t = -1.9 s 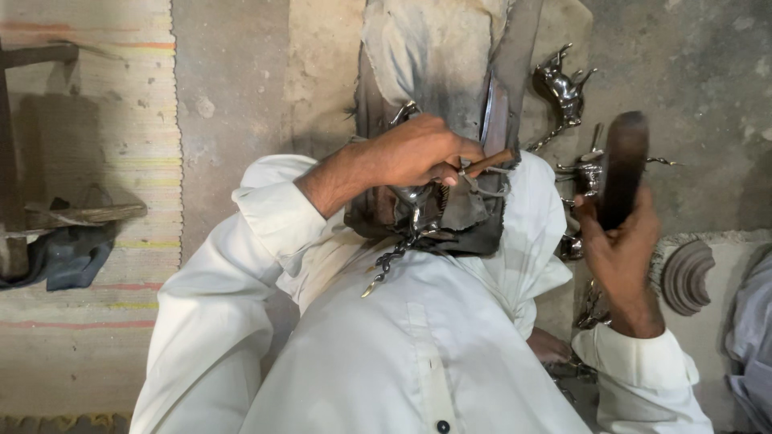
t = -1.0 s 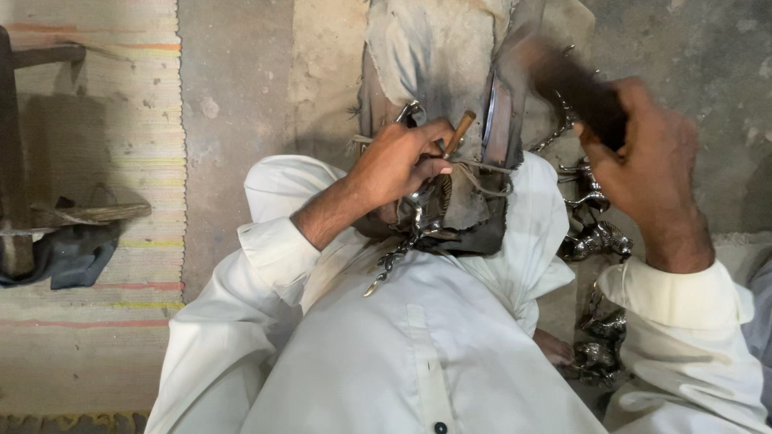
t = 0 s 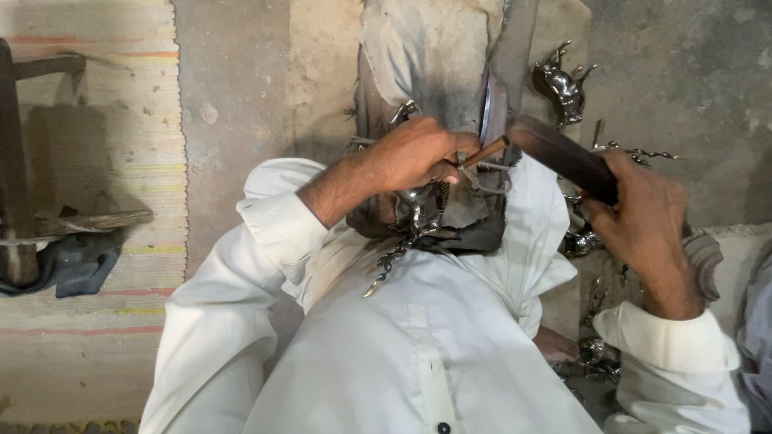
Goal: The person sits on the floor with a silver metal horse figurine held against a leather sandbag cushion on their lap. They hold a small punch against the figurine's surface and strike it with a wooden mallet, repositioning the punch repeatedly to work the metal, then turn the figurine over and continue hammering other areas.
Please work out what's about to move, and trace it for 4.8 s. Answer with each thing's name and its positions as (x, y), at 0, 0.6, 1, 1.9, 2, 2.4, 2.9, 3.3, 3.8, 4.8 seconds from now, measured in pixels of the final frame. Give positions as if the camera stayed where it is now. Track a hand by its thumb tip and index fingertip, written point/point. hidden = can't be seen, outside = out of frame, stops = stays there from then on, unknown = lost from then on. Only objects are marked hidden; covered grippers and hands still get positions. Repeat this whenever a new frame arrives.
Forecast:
dark wooden mallet stick: (585, 171) (581, 204) (589, 158) (574, 200) (600, 199) (549, 205) (551, 192) (576, 146) (591, 143) (562, 215)
small brown punch: (481, 154) (485, 166) (474, 146) (486, 172) (490, 170) (472, 143) (461, 143) (458, 143) (461, 146) (489, 182)
left hand: (461, 181)/(469, 157) (458, 190)/(478, 166) (455, 176)/(461, 154) (458, 193)/(474, 170) (461, 193)/(475, 171) (458, 168)/(465, 151) (450, 177)/(459, 146) (448, 172)/(449, 146) (453, 172)/(453, 146) (460, 196)/(477, 176)
right hand: (590, 196)/(596, 162) (569, 218)/(583, 192) (564, 185)/(590, 175) (567, 216)/(588, 202) (563, 216)/(583, 205) (539, 237)/(566, 218) (528, 214)/(536, 190) (583, 173)/(583, 130) (575, 171)/(599, 142) (565, 243)/(581, 219)

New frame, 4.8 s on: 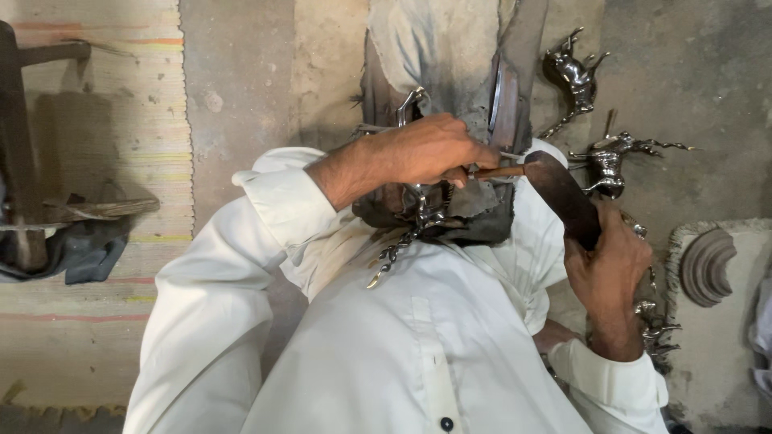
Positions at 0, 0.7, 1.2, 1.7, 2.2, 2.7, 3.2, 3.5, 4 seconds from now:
dark wooden mallet stick: (571, 207) (581, 179) (612, 139) (573, 203) (602, 232) (626, 255) (595, 232) (571, 201) (593, 120)
small brown punch: (497, 172) (482, 154) (474, 149) (493, 168) (495, 188) (493, 195) (488, 177) (485, 170) (464, 146)
left hand: (467, 187)/(484, 166) (462, 174)/(469, 154) (461, 174)/(460, 151) (464, 184)/(480, 162) (463, 193)/(483, 180) (460, 194)/(480, 184) (458, 188)/(467, 171) (457, 181)/(471, 168) (454, 173)/(455, 148)
right hand: (572, 235)/(589, 211) (589, 211)/(602, 178) (570, 174)/(601, 165) (572, 219)/(589, 196) (562, 235)/(587, 227) (572, 247)/(607, 243) (554, 231)/(579, 222) (579, 222)/(591, 200) (584, 154)/(614, 129)

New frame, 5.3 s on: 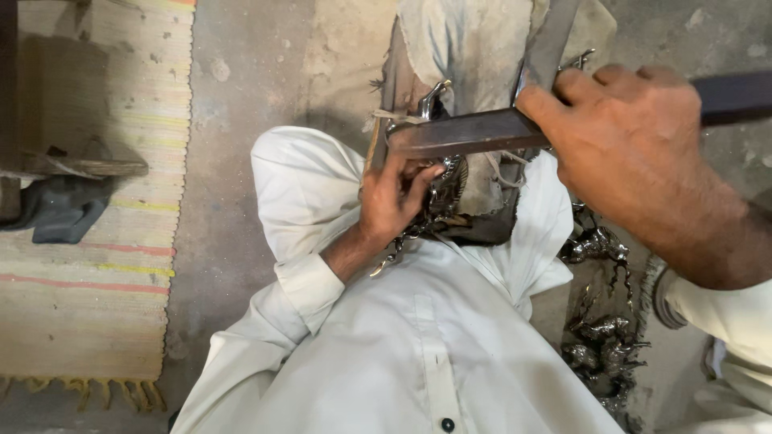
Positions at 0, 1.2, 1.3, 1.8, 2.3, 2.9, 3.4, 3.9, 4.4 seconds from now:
dark wooden mallet stick: (567, 119) (598, 149) (604, 130) (576, 83) (574, 105) (580, 105) (600, 114) (595, 97) (564, 92)
small brown punch: hidden (471, 142) (464, 141) (435, 137) hidden hidden (463, 141) (435, 136) hidden
left hand: (436, 168)/(418, 152) (453, 169)/(461, 142) (454, 167)/(456, 140) (442, 160)/(432, 138) (436, 171)/(414, 151) (423, 160)/(403, 138) (447, 167)/(461, 133) (439, 158)/(428, 134) (431, 168)/(412, 161)
right hand: (572, 127)/(542, 99) (604, 174)/(609, 136) (602, 143)/(605, 111) (572, 104)/(575, 66) (546, 124)/(533, 96) (540, 111)/(523, 96) (597, 128)/(611, 114) (584, 121)/(573, 80) (521, 127)/(513, 84)

